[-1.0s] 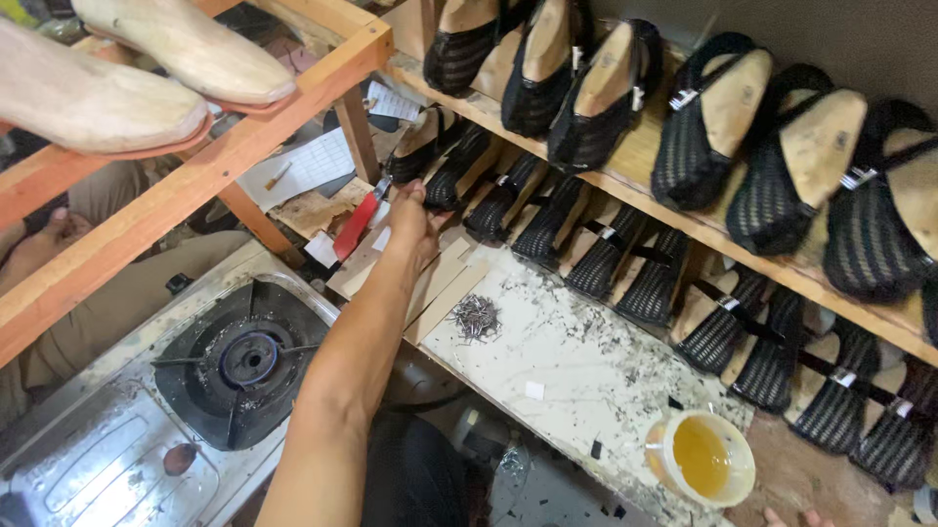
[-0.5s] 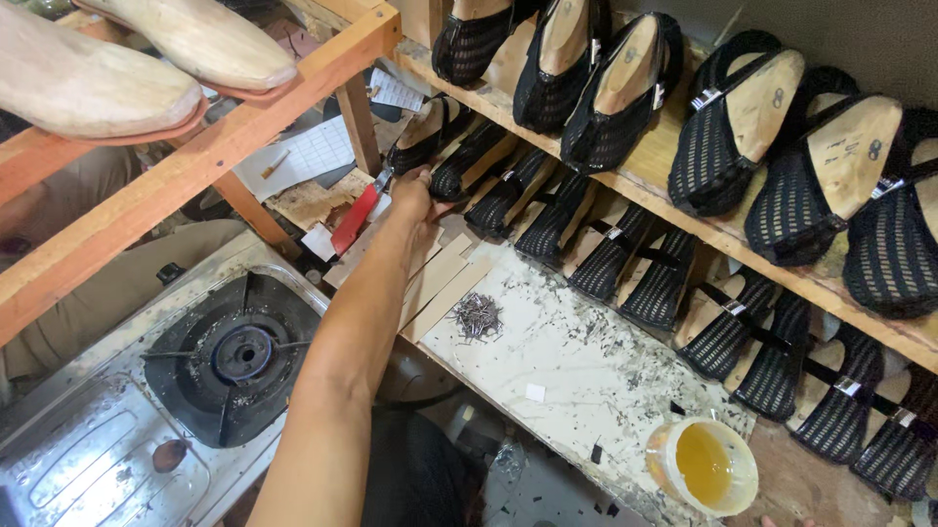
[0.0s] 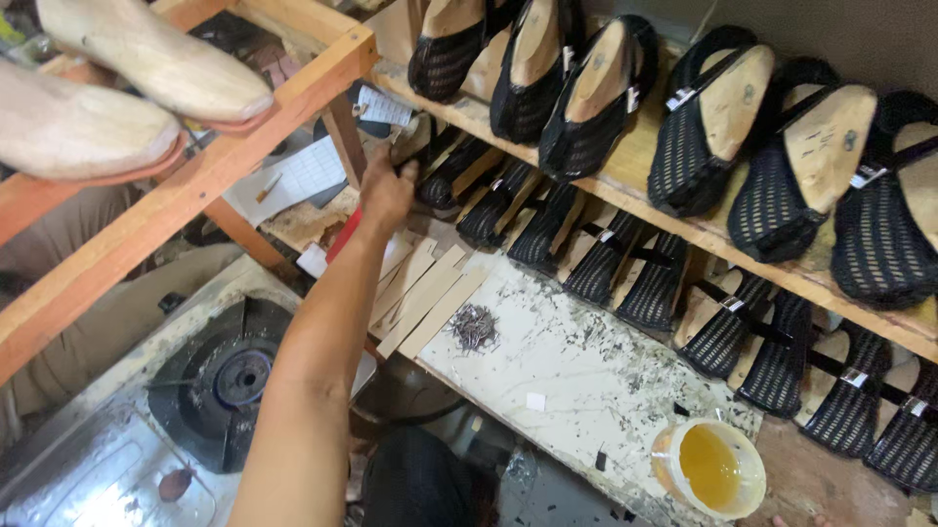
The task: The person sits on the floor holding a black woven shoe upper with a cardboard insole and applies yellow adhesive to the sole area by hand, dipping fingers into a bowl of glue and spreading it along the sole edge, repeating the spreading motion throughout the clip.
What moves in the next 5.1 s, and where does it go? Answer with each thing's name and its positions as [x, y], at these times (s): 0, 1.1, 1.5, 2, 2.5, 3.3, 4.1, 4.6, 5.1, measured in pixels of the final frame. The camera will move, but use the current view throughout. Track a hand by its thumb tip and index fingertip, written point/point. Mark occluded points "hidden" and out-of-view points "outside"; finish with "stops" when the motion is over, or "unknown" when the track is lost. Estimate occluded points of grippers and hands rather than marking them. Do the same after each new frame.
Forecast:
black woven shoe with cardboard insole: [412, 142] outside outside outside outside outside outside outside outside
left hand: [416, 143]/[389, 127] outside outside outside outside outside/[530, 522] outside/[549, 523] outside outside/[547, 501]
right hand: [784, 493]/[819, 494] outside outside outside outside outside outside [663, 524]/[692, 488] outside

